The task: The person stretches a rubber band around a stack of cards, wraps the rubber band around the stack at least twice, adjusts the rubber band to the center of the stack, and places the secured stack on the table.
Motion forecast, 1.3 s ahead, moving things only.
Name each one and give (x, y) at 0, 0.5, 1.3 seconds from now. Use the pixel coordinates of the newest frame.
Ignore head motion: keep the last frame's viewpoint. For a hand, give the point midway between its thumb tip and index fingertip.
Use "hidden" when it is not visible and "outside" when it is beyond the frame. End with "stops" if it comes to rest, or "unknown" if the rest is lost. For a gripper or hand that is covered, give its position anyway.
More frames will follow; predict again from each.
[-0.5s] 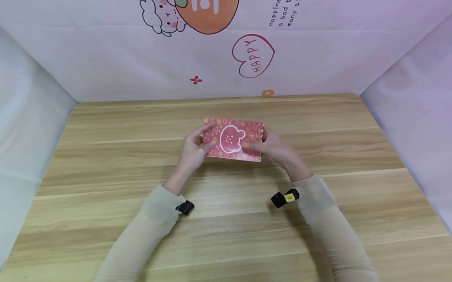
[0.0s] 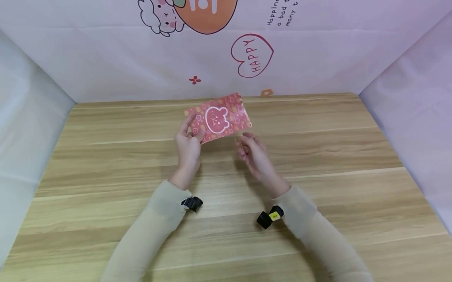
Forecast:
stack of red bear cards: (218, 118) (209, 113) (207, 110)
left hand: (205, 120) (196, 116) (194, 113)

